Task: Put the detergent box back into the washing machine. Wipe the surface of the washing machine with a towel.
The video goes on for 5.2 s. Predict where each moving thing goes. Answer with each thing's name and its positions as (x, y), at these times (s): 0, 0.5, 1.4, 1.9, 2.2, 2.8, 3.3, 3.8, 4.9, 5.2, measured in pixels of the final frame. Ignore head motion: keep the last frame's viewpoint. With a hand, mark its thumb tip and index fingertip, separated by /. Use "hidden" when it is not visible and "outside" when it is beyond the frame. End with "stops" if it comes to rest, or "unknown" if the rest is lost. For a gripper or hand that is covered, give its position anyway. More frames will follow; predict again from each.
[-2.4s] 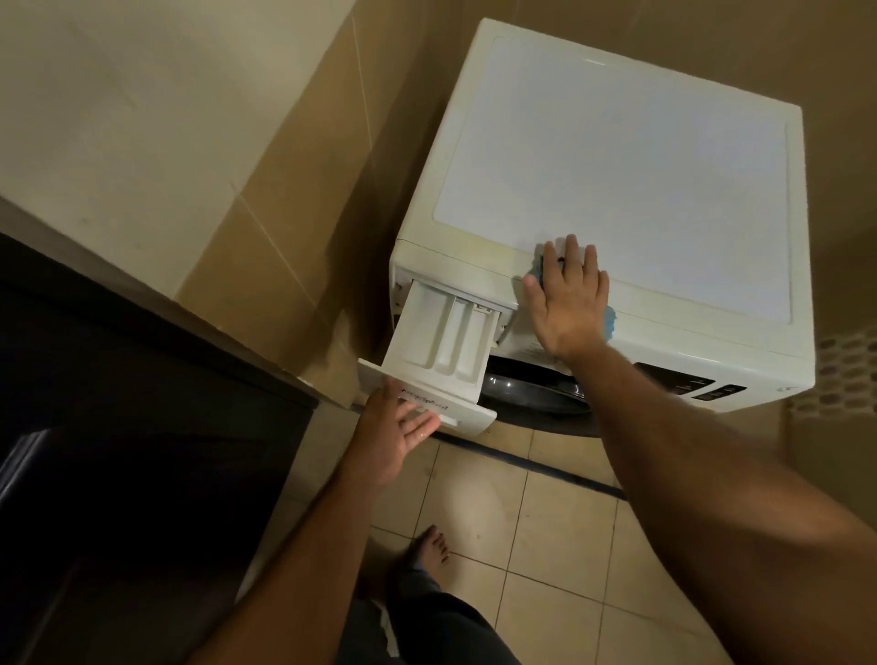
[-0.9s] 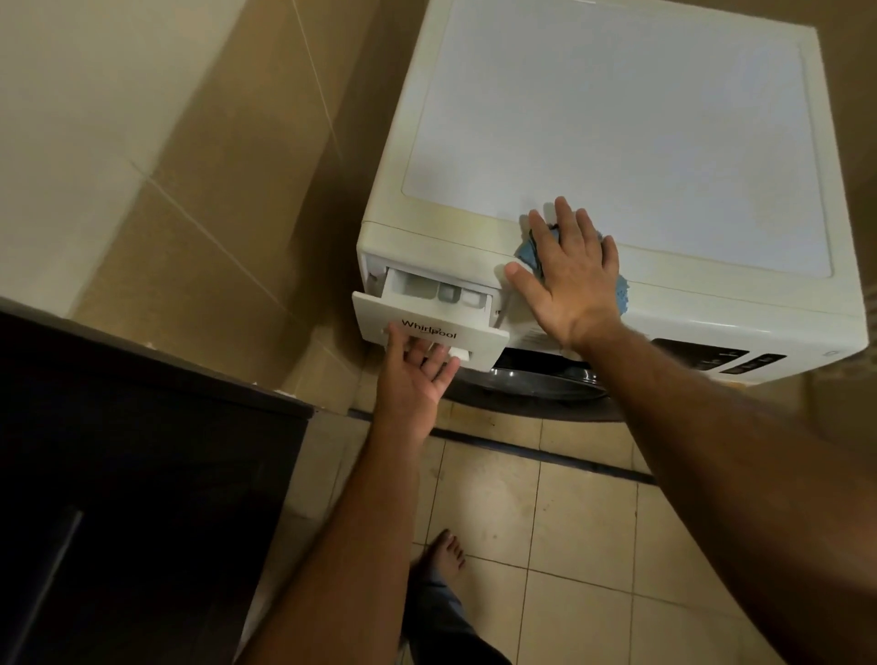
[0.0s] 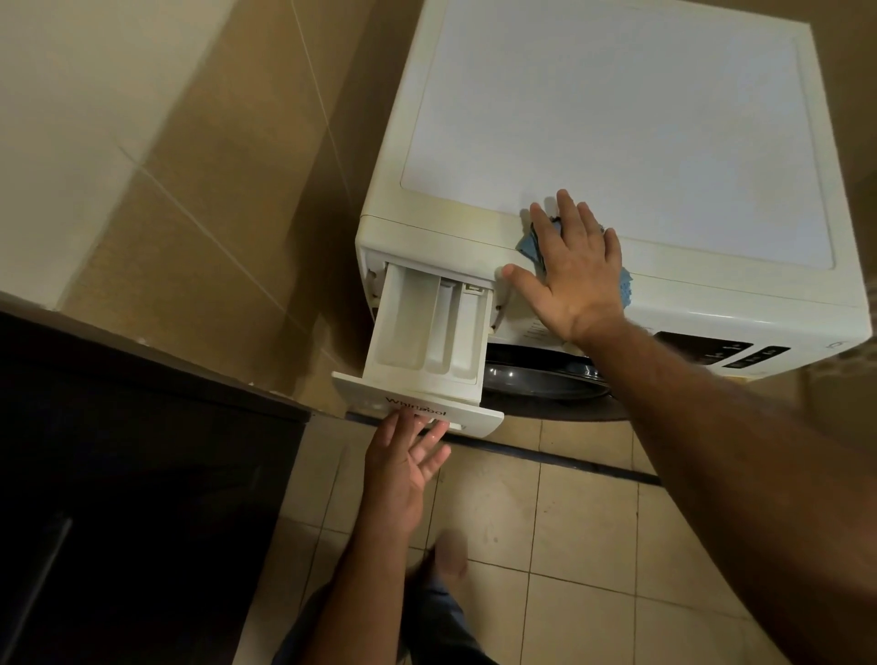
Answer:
white detergent drawer: (425, 359) (432, 321) (435, 293) stops
blue towel: (573, 265) (573, 264) (542, 249) (417, 221) (508, 274) (487, 205) (547, 205) (513, 235) (509, 285) (485, 279)
left hand: (409, 413)/(415, 399) (428, 335)/(429, 339) (369, 353)/(384, 356) (373, 325)/(388, 325) (402, 345)/(415, 341) (411, 373)/(425, 364) (426, 356)/(440, 345) (433, 346)/(448, 337) (409, 344)/(423, 336) (417, 360)/(429, 354)
right hand: (510, 262)/(536, 206) (510, 263)/(536, 206) (547, 237)/(558, 198) (405, 203)/(390, 175) (504, 286)/(474, 244) (463, 181)/(469, 185) (492, 161)/(485, 166) (469, 162)/(450, 170) (490, 292)/(469, 216) (462, 297)/(437, 208)

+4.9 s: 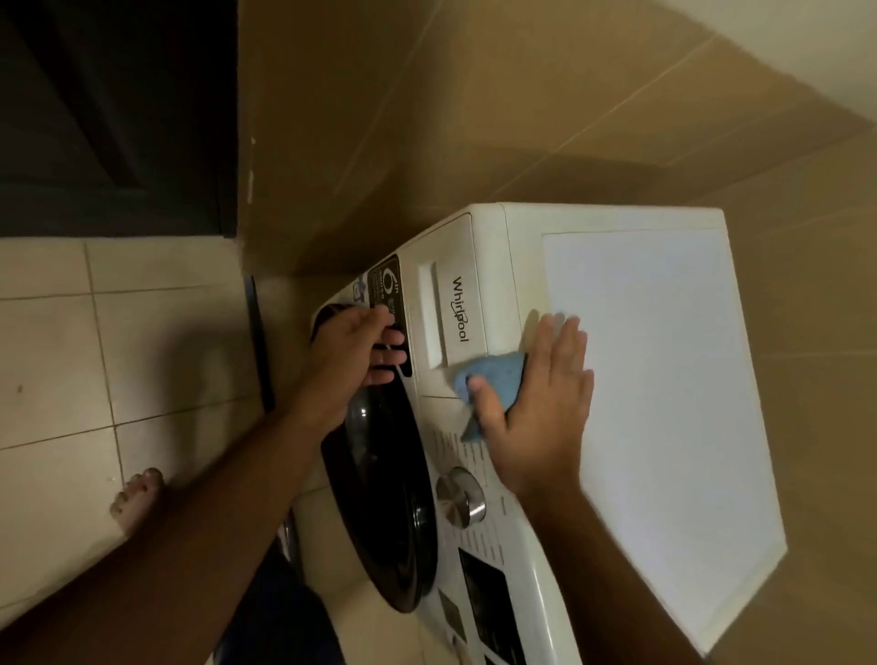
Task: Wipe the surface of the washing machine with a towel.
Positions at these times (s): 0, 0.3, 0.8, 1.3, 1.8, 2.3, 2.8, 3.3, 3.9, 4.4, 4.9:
blue towel: (496, 388) (490, 359) (490, 392) (463, 228) (434, 226) (419, 316) (447, 373) (428, 323) (450, 269) (453, 353) (451, 442)
left hand: (382, 305)/(397, 316) (366, 320)/(379, 332) (369, 317)/(382, 328) (341, 296)/(355, 303) (339, 301)/(353, 311) (302, 333)/(317, 341) (302, 345)/(315, 352) (326, 362)/(339, 370) (329, 357)/(341, 367) (315, 362)/(330, 371) (336, 368)/(349, 377)
right hand: (482, 369)/(549, 315) (461, 342)/(545, 278) (453, 391)/(535, 320) (435, 222)/(494, 148) (394, 236)/(410, 160) (374, 331)/(375, 278) (413, 395)/(398, 333) (377, 337)/(372, 281) (410, 293)/(422, 253) (412, 375)/(396, 322) (450, 470)/(424, 428)

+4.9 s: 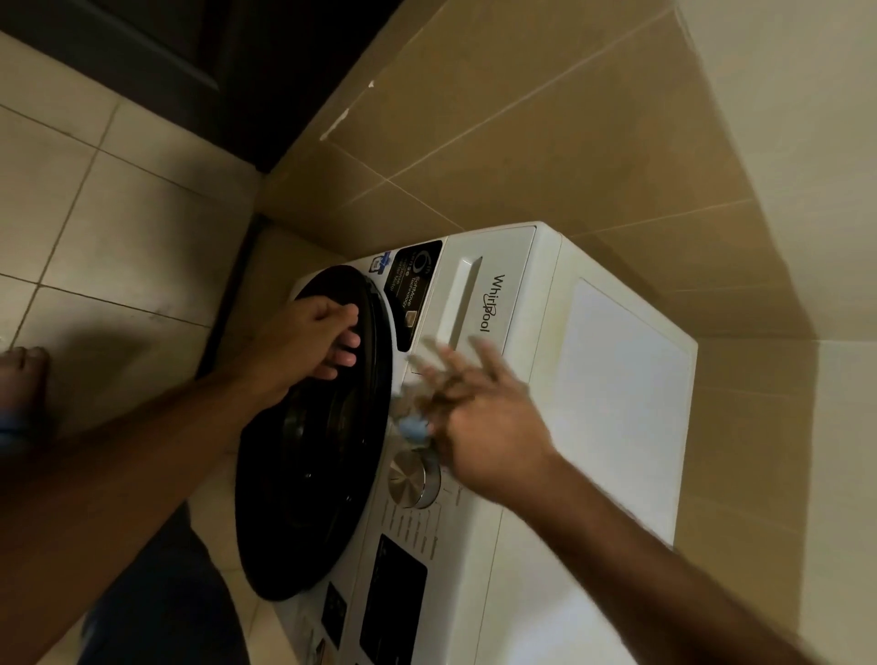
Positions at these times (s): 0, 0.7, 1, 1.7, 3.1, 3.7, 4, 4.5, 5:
blue towel: (430, 418) (564, 257) (539, 272) (449, 490) (428, 416) (405, 458) (394, 519) (398, 502) (388, 537)
left hand: (352, 304)/(358, 319) (406, 317)/(413, 328) (400, 316)/(407, 329) (348, 377)/(355, 391) (293, 402)/(302, 417) (294, 426)/(305, 436) (295, 430)/(306, 443) (310, 445)/(320, 457) (316, 451)/(326, 462)
right hand: (420, 443)/(408, 397) (574, 263)/(611, 248) (551, 284)/(569, 249) (440, 510)/(470, 457) (399, 437)/(402, 416) (356, 526)/(360, 482) (394, 578)/(380, 542) (391, 510)/(385, 515) (350, 584)/(360, 512)

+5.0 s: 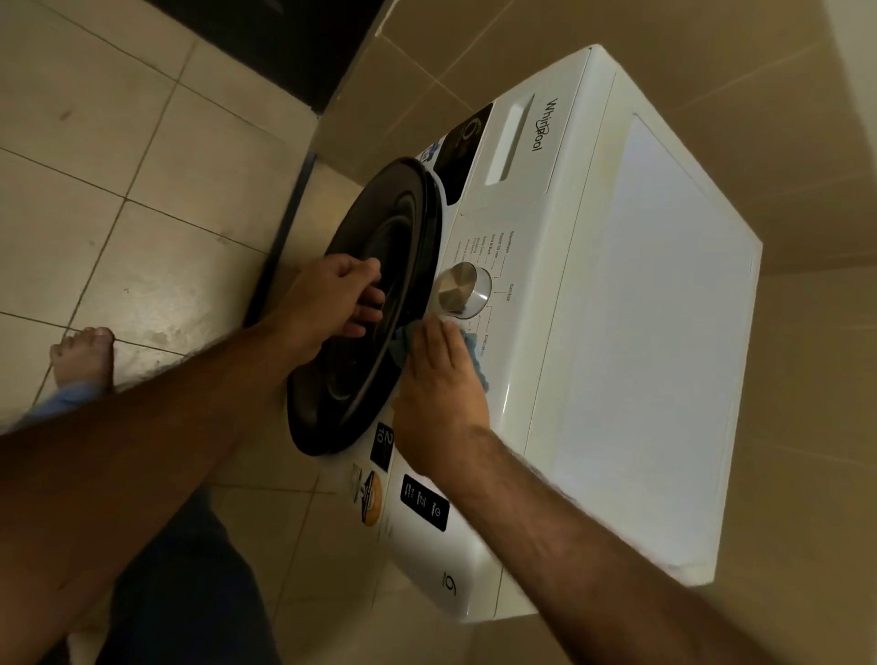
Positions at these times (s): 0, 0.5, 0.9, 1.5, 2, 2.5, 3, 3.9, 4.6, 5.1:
blue towel: (438, 354) (433, 384) (451, 391) (555, 345) (549, 358) (552, 375) (493, 354) (400, 448) (425, 468) (433, 595)
left hand: (373, 256)/(381, 274) (365, 259)/(374, 278) (390, 257)/(398, 277) (411, 260)/(420, 278) (418, 250)/(426, 271) (391, 295)/(398, 314) (370, 303)/(375, 323) (307, 331)/(317, 356) (345, 381)/(352, 405) (369, 413)/(372, 428)
right hand: (401, 392)/(412, 329) (394, 430)/(418, 377) (407, 460)/(440, 390) (530, 398)/(569, 341) (513, 426)/(552, 363) (489, 421)/(550, 385) (412, 402)/(487, 360) (333, 521)/(387, 440) (337, 539)/(400, 455) (402, 655)/(405, 584)

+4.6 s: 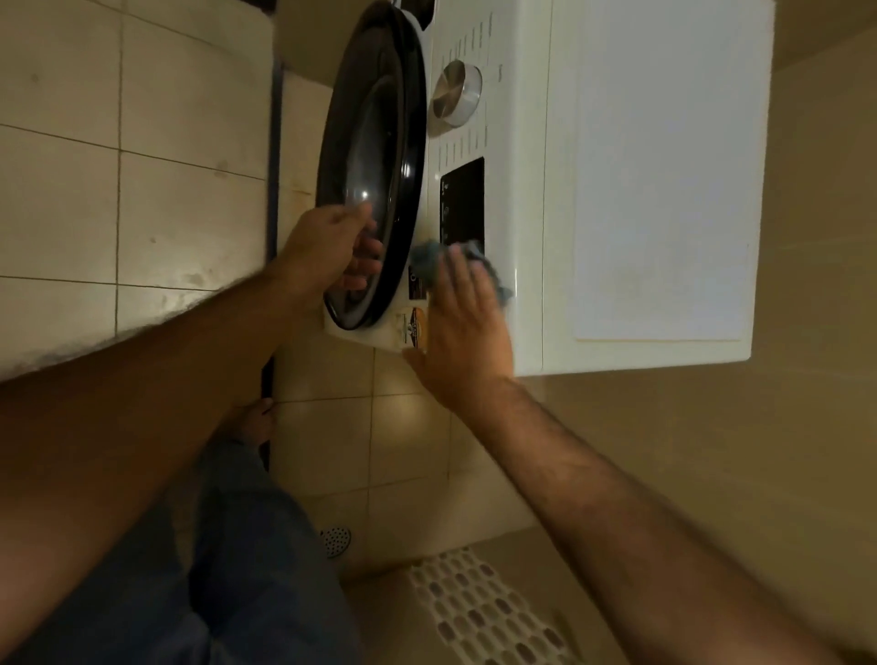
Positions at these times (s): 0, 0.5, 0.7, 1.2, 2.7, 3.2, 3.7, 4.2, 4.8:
blue towel: (456, 267) (489, 381) (514, 328) (577, 305) (587, 296) (595, 296) (603, 315) (631, 310) (662, 306)
left hand: (366, 198)/(378, 222) (395, 226)/(402, 246) (409, 228)/(415, 249) (470, 201)/(470, 228) (572, 113)/(569, 133) (605, 104)/(599, 128) (610, 179)/(598, 191) (632, 182)/(611, 188) (652, 153)/(631, 166)
right hand: (396, 341)/(432, 263) (473, 428)/(463, 376) (499, 404)/(540, 339) (531, 351)/(565, 323) (568, 297)/(588, 232) (572, 293)/(600, 220) (589, 322)/(604, 255) (623, 341)/(627, 284) (664, 291)/(685, 257)

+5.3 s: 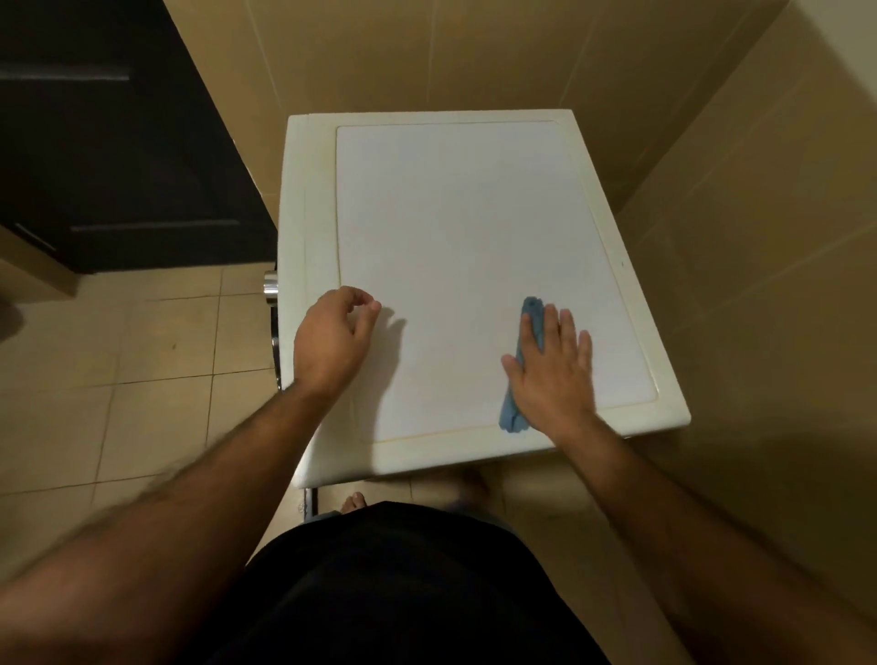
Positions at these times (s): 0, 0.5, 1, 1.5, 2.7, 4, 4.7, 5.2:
blue towel: (525, 363) (545, 346) (541, 362) (545, 366) (637, 377) (499, 311) (502, 311) (415, 317)
left hand: (372, 298)/(369, 297) (450, 316)/(425, 278) (478, 311)/(434, 269) (498, 310)/(450, 266) (512, 301)/(458, 266) (410, 302)/(365, 266) (345, 296)/(305, 253) (323, 290)/(288, 244)
right hand: (511, 354)/(536, 314) (528, 339)/(550, 297) (522, 359)/(540, 317) (531, 365)/(543, 320) (631, 376)/(631, 343) (493, 312)/(500, 275) (494, 306)/(512, 278) (410, 313)/(419, 278)

